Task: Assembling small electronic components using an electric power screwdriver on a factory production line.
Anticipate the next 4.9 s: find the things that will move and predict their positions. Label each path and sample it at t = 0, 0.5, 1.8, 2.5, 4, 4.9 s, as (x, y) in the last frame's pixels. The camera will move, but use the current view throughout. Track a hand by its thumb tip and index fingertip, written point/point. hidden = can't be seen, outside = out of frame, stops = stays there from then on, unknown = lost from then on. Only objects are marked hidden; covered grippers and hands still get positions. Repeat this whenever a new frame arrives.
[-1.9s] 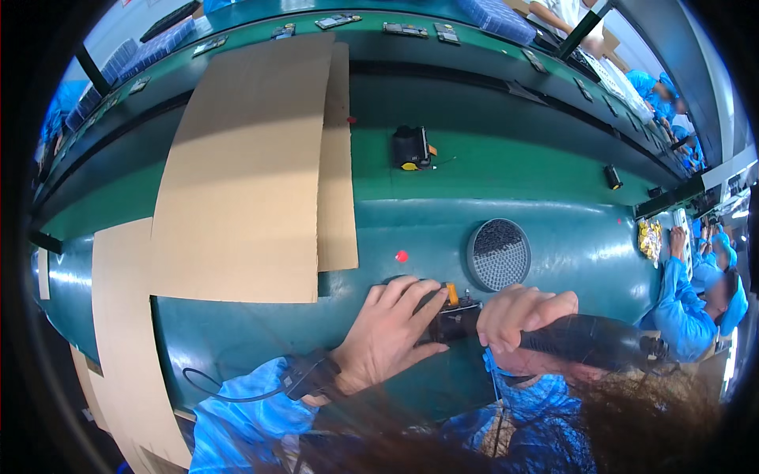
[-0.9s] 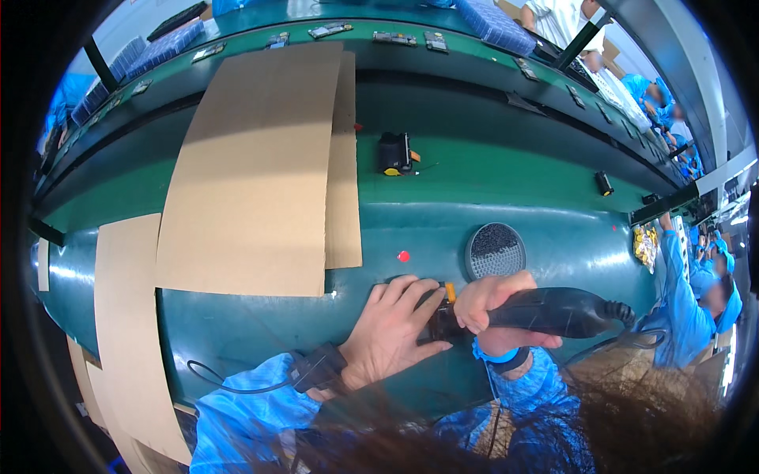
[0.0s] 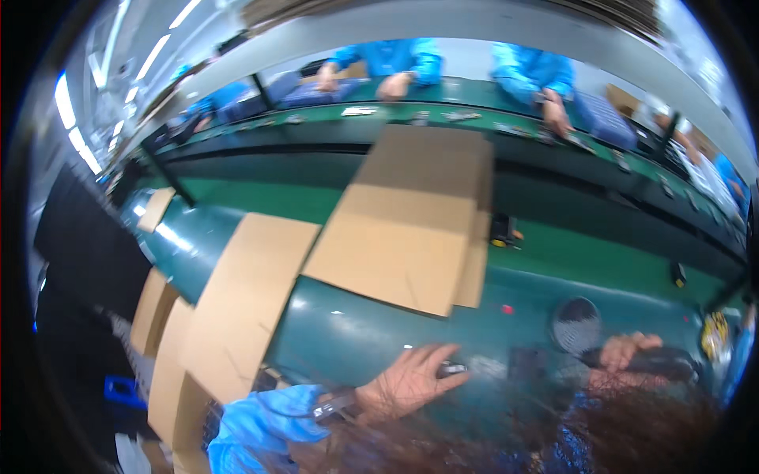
black electric screwdriver: (640, 361) hidden (637, 334) (636, 331) (623, 328) (612, 351)
black module with orange ribbon cable: (446, 370) (242, 227) (252, 223) stops
black module with orange ribbon cable: (503, 230) (503, 230) (493, 228) (517, 303) (526, 372) (530, 373)
left hand: (437, 395)/(464, 373) (253, 233)/(232, 202) (491, 245)/(511, 222) (525, 321)/(534, 282) (513, 386)/(533, 352) (517, 386)/(532, 353)
right hand: (665, 383)/(644, 345) (672, 371)/(649, 335) (635, 342)/(624, 323) (635, 327)/(624, 317) (639, 356)/(602, 316) (640, 385)/(595, 338)

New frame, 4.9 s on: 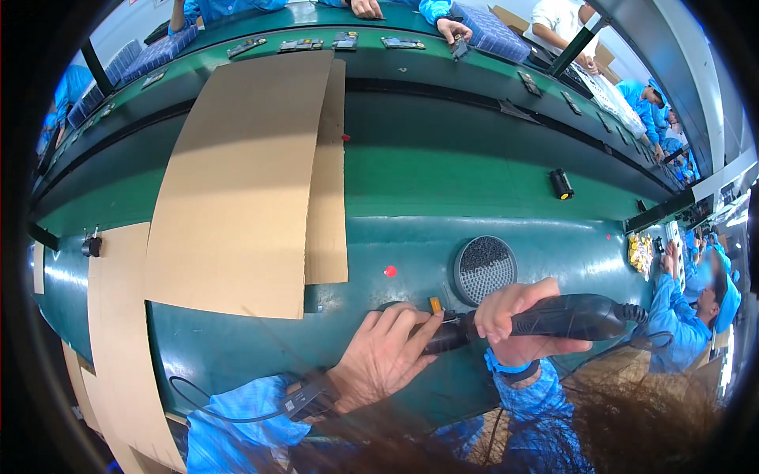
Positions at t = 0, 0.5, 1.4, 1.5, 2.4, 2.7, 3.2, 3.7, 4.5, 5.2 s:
black electric screwdriver: (551, 319) (547, 324) (557, 270) (556, 270) (548, 326) (542, 330) (529, 339) (553, 314) hidden hidden
black module with orange ribbon cable: (441, 334) (441, 332) (444, 331) (444, 331) (439, 335) (438, 335) (435, 336) (436, 331) (217, 321) (99, 261)
left hand: (430, 360)/(437, 318) (427, 362)/(437, 318) (428, 360)/(438, 318) (427, 361)/(438, 318) (424, 359)/(428, 313) (425, 359)/(428, 314) (426, 360)/(429, 313) (424, 354)/(429, 307) (224, 344)/(189, 287) (109, 271)/(85, 252)
right hand: (596, 356)/(524, 304) (577, 367)/(509, 315) (600, 297)/(542, 253) (599, 297)/(540, 253) (609, 357)/(542, 308) (586, 371)/(511, 314) (564, 377)/(488, 328) (604, 343)/(534, 302) (620, 316)/(590, 278) (617, 295)/(593, 255)

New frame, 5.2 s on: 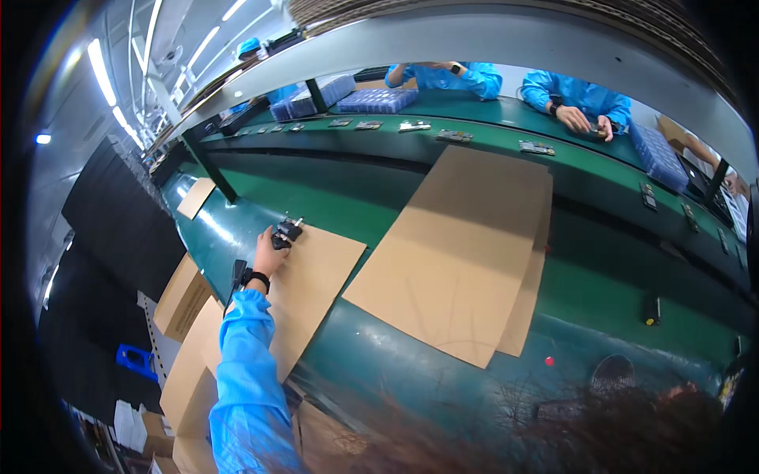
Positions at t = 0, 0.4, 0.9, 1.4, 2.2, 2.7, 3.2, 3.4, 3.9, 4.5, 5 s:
black electric screwdriver: hidden (672, 389) (656, 360) (662, 365) (671, 386) (673, 398) (662, 387) (661, 387) (665, 401) (641, 406) (645, 419)
black module with orange ribbon cable: (652, 312) (652, 312) (642, 306) (619, 315) (546, 408) (555, 409) stops
left hand: (288, 252)/(270, 225) (324, 242)/(311, 209) (618, 305)/(645, 293) (601, 324)/(613, 302) (525, 430)/(544, 396) (530, 428)/(556, 397) stops
right hand: (689, 421)/(686, 384) (667, 391)/(671, 369) (641, 378)/(648, 361) (650, 377)/(652, 362) (664, 388)/(662, 373) (679, 419)/(659, 375) (665, 406)/(645, 373) (664, 405)/(643, 373) (676, 426)/(661, 380) (645, 432)/(625, 387) (662, 441)/(641, 400)

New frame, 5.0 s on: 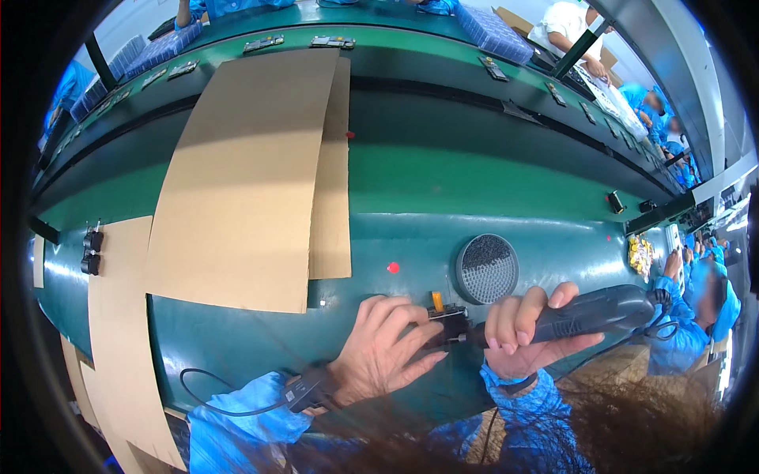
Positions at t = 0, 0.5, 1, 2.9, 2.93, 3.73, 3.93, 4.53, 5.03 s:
black electric screwdriver: (569, 319) (567, 326) (565, 325) (538, 315) (538, 316) (587, 286) (577, 279) (573, 277) (570, 302)
left hand: (438, 357)/(439, 325) (434, 359)/(436, 344) (435, 361)/(437, 344) (431, 351)/(439, 315) (431, 352)/(439, 315) (429, 352)/(439, 316) (429, 352)/(437, 315) (428, 352)/(437, 315) (431, 347)/(430, 302)
right hand: (604, 339)/(554, 300) (604, 348)/(554, 312) (601, 345)/(548, 311) (553, 348)/(503, 297) (551, 348)/(503, 298) (616, 308)/(578, 264) (603, 302)/(561, 260) (594, 302)/(554, 258) (613, 323)/(563, 280)

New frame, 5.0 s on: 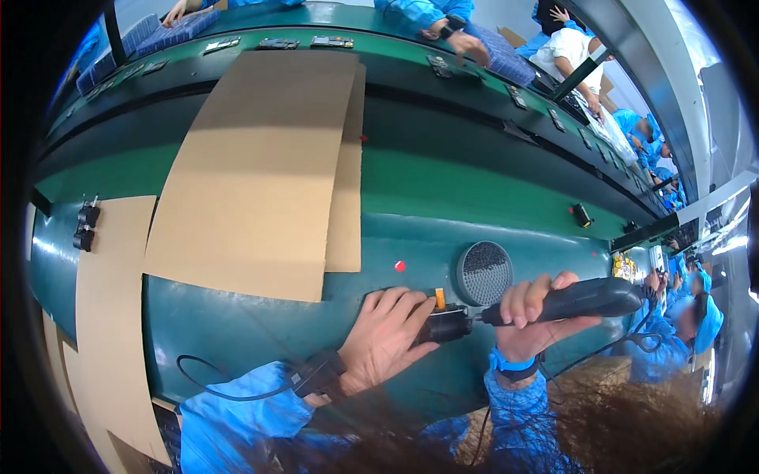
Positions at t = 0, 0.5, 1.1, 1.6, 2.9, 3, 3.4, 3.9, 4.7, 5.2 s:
black electric screwdriver: (563, 302) (534, 310) (523, 316) (577, 293) hidden hidden hidden hidden (575, 264) (572, 234)
black module with orange ribbon cable: (441, 325) (439, 325) (433, 325) (434, 322) (80, 270) (81, 265) (79, 253) (80, 257) (82, 264) (82, 264)
left hand: (430, 345)/(432, 302) (433, 345)/(431, 302) (430, 347)/(432, 304) (426, 346)/(427, 306) (95, 273)/(77, 258) (95, 267)/(77, 253) (96, 249)/(76, 242) (101, 223)/(77, 215) (81, 233)/(63, 222) (282, 328)/(265, 280)
right hand: (602, 322)/(558, 283) (565, 341)/(506, 293) (536, 348)/(484, 300) (612, 311)/(574, 276) (599, 301)/(578, 268) (597, 300)/(577, 267) (601, 298)/(581, 271) (598, 306)/(580, 274) (589, 267)/(569, 245) (561, 239)/(555, 228)

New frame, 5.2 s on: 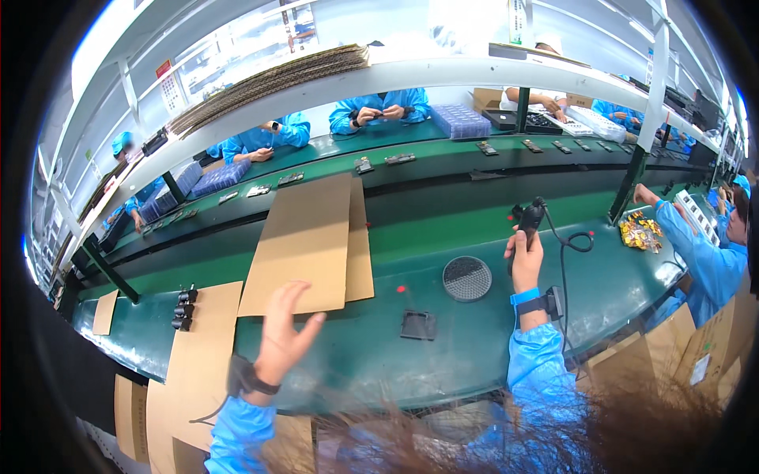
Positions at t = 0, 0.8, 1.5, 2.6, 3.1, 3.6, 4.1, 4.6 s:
black electric screwdriver: (529, 223) (529, 237) (551, 237) (534, 247) (524, 262) (543, 244) (530, 240) (510, 247)
black module with orange ribbon cable: (518, 213) (518, 213) (518, 213) (431, 262) (420, 314) (418, 311) (415, 315) (431, 319)
left hand: (319, 317)/(306, 286) (342, 315)/(337, 312) (458, 256)/(464, 230) (424, 301)/(412, 292) (419, 347)/(419, 324) (417, 346)/(422, 313) (413, 350)/(419, 318) (431, 353)/(434, 318)
right hand: (519, 230)/(516, 226) (525, 234)/(517, 233) (556, 234)/(539, 229) (531, 252)/(519, 245) (506, 271)/(508, 259) (559, 247)/(530, 237) (549, 242)/(517, 227) (525, 252)/(493, 250)

